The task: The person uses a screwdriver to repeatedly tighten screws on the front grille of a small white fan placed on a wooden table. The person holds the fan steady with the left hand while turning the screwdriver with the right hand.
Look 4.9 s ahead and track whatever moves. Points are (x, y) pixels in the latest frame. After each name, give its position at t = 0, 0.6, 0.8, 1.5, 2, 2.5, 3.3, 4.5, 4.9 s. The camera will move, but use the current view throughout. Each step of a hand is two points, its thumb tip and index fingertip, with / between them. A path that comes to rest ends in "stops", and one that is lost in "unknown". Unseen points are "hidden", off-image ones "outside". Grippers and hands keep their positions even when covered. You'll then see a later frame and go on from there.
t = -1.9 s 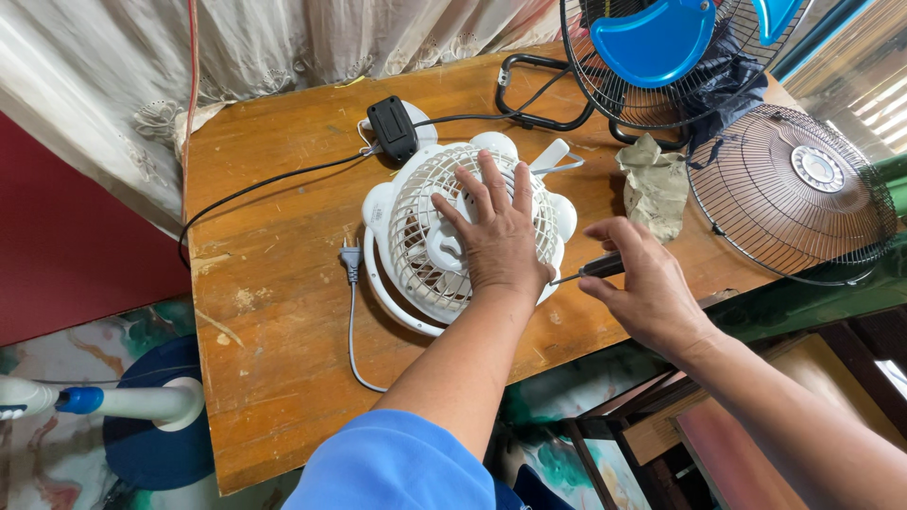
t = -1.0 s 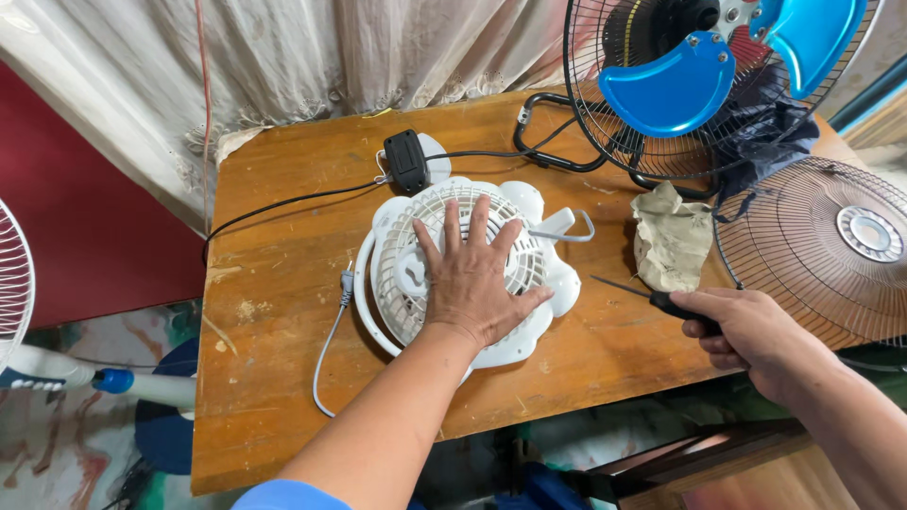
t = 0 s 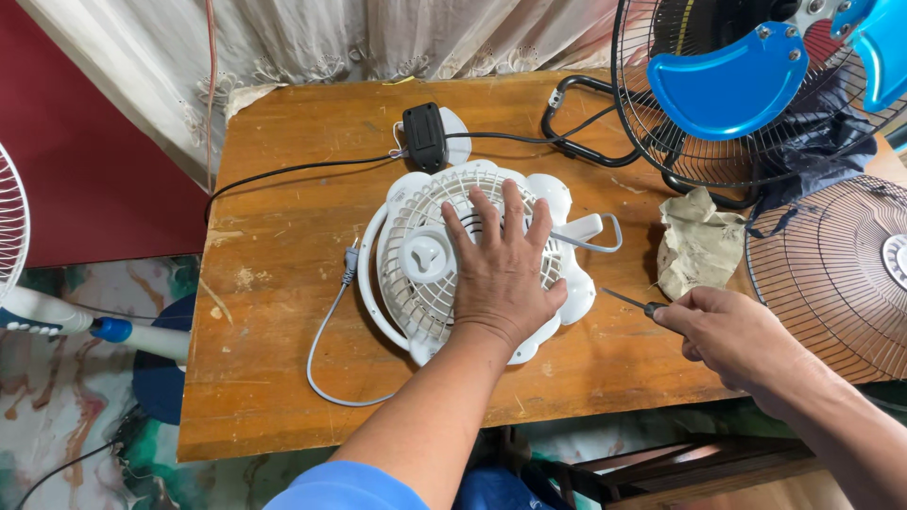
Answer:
small white fan: (473, 262) (467, 261) (468, 262) (460, 247) (462, 244) (463, 244) (469, 237) (461, 240) (462, 239)
black-handled screwdriver: (653, 309) (641, 302) (635, 294) (627, 250) (614, 240) (621, 243) (626, 257) (623, 241) (624, 243)
left hand: (561, 284)/(539, 198) (562, 282)/(537, 196) (562, 282)/(538, 197) (532, 305)/(534, 207) (536, 299)/(536, 199) (538, 295)/(535, 198) (536, 293)/(536, 197) (539, 289)/(536, 194) (541, 287)/(536, 193)
right hand: (656, 311)/(672, 329) (646, 294)/(662, 319) (639, 277)/(663, 311) (628, 240)/(647, 262) (611, 236)/(627, 229) (616, 237)/(644, 247) (630, 255)/(659, 261) (617, 253)/(616, 232) (620, 240)/(659, 254)

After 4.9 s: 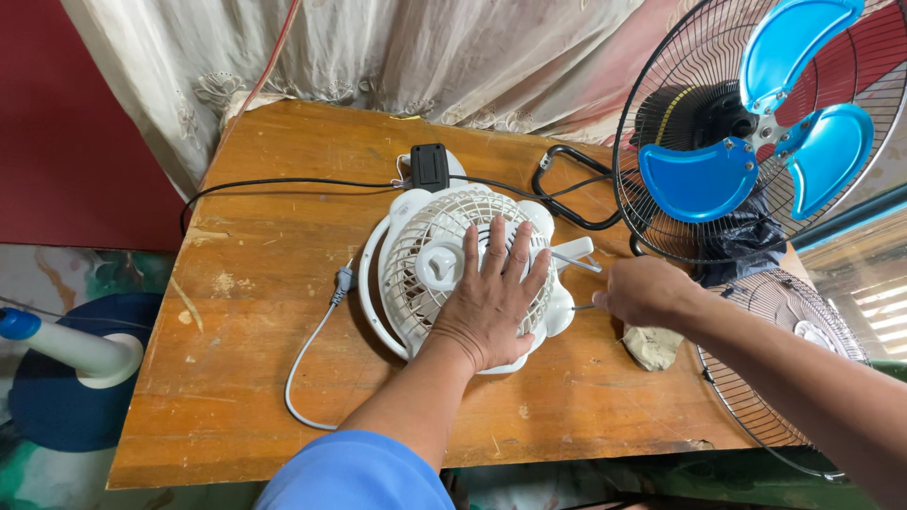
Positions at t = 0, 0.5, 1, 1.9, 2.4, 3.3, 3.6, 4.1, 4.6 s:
right hand: (596, 301)/(626, 319) (600, 275)/(615, 319) (581, 307)/(588, 263) (593, 297)/(595, 264) (596, 291)/(626, 305) (596, 303)/(595, 249) (603, 299)/(601, 260) (600, 310)/(610, 282) (609, 312)/(607, 283)

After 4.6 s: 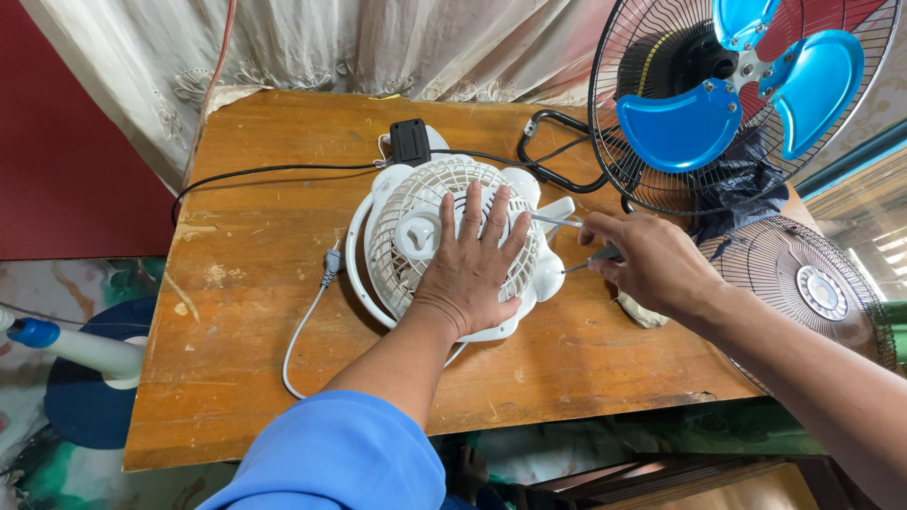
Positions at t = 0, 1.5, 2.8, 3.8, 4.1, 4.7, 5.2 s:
small white fan: (453, 251) (456, 252) (458, 254) (496, 309) (497, 300) (499, 267) (499, 232)
black-handled screwdriver: (597, 259) (611, 269) (643, 306) (655, 307) (656, 303) (622, 309) (638, 234)
left hand: (518, 301)/(523, 210) (513, 308)/(520, 214) (490, 312)/(513, 233) (593, 297)/(553, 229) (588, 301)/(556, 236) (543, 328)/(570, 225) (545, 294)/(557, 190)
right hand: (598, 272)/(594, 243) (617, 260)/(625, 261) (669, 290)/(666, 305) (668, 309)/(673, 330) (676, 301)/(678, 315) (635, 307)/(639, 330) (654, 227)/(651, 248)

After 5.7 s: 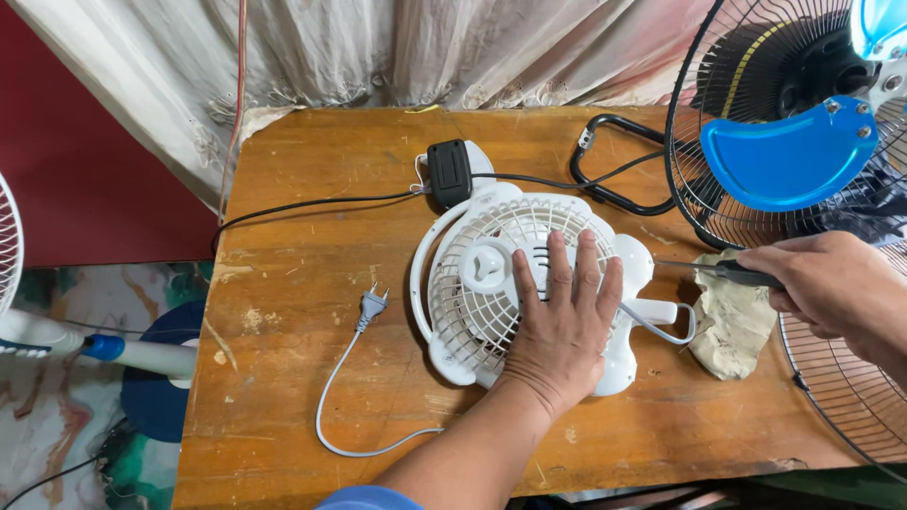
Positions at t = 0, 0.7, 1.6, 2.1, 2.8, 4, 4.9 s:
black-handled screwdriver: (724, 271) (734, 254) (725, 254) (702, 229) (684, 233) (683, 242) (689, 250)
left hand: (599, 336)/(613, 257) (603, 313)/(619, 249) (598, 315)/(616, 247) (601, 317)/(619, 245) (604, 320)/(617, 243) (600, 342)/(623, 254) (593, 348)/(625, 257)
right hand: (751, 257)/(746, 268) (760, 236)/(763, 266) (753, 245)/(747, 246) (712, 206)/(749, 232) (681, 220)/(717, 231) (674, 235)/(693, 234) (696, 274)/(679, 247)

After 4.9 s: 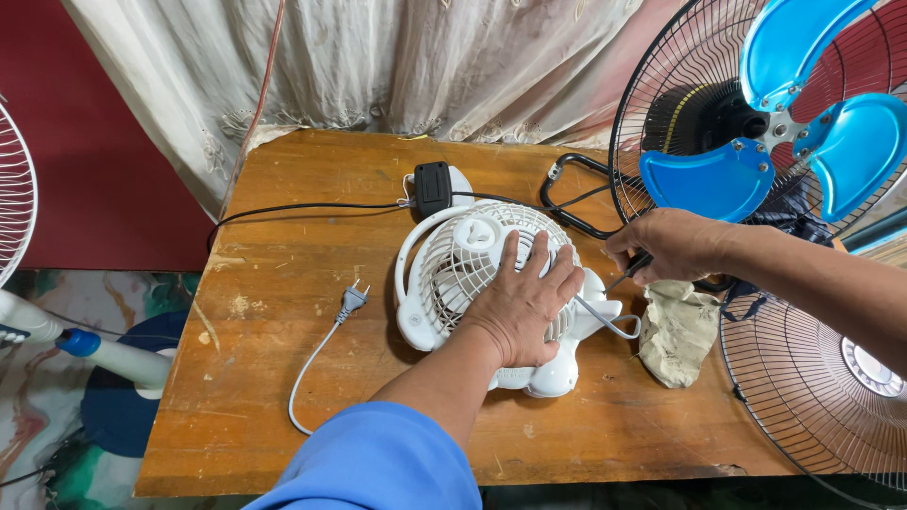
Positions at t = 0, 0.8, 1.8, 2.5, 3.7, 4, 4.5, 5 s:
black-handled screwdriver: (631, 269) (633, 266) (634, 272) (633, 282) stops
left hand: (547, 349)/(575, 269) (547, 349)/(576, 269) (544, 352)/(577, 274) (539, 357)/(573, 279) (540, 355)/(575, 281) (536, 359)/(575, 283) stops
right hand: (636, 290)/(623, 267) (632, 272)/(611, 237) (635, 280)/(616, 240) (638, 278)/(604, 249) (645, 285)/(645, 266) (649, 291)/(608, 258) (644, 290)/(612, 259) (639, 296)/(620, 248)

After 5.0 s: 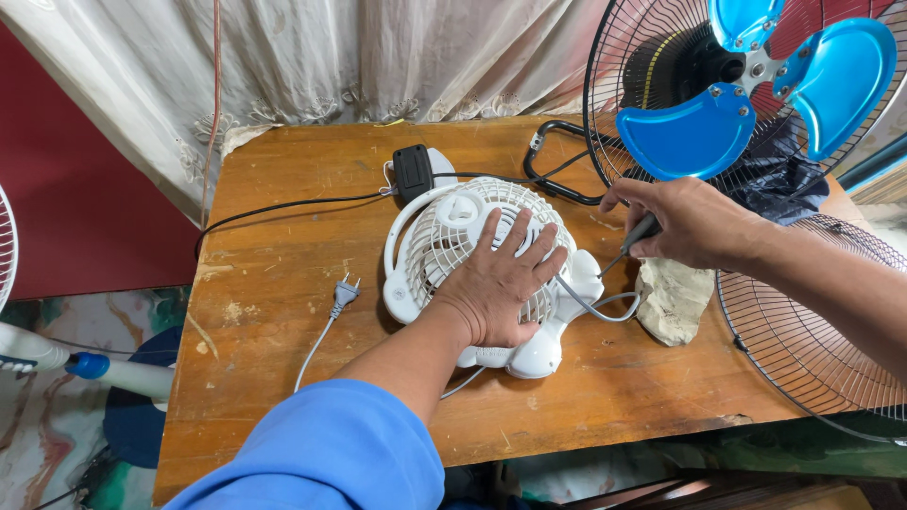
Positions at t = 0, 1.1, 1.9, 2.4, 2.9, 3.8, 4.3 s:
black-handled screwdriver: (631, 244) (630, 250) (641, 269) (680, 252) (653, 271) (653, 258) (646, 252)
left hand: (530, 331)/(559, 253) (527, 331)/(550, 247) (525, 328)/(548, 245) (524, 327)/(546, 246) (550, 302)/(555, 245) stops
right hand: (631, 254)/(608, 208) (635, 252)/(600, 215) (642, 259)/(661, 260) (679, 257)/(702, 250) (656, 264)/(685, 279) (650, 245)/(683, 257) (641, 239)/(673, 254)

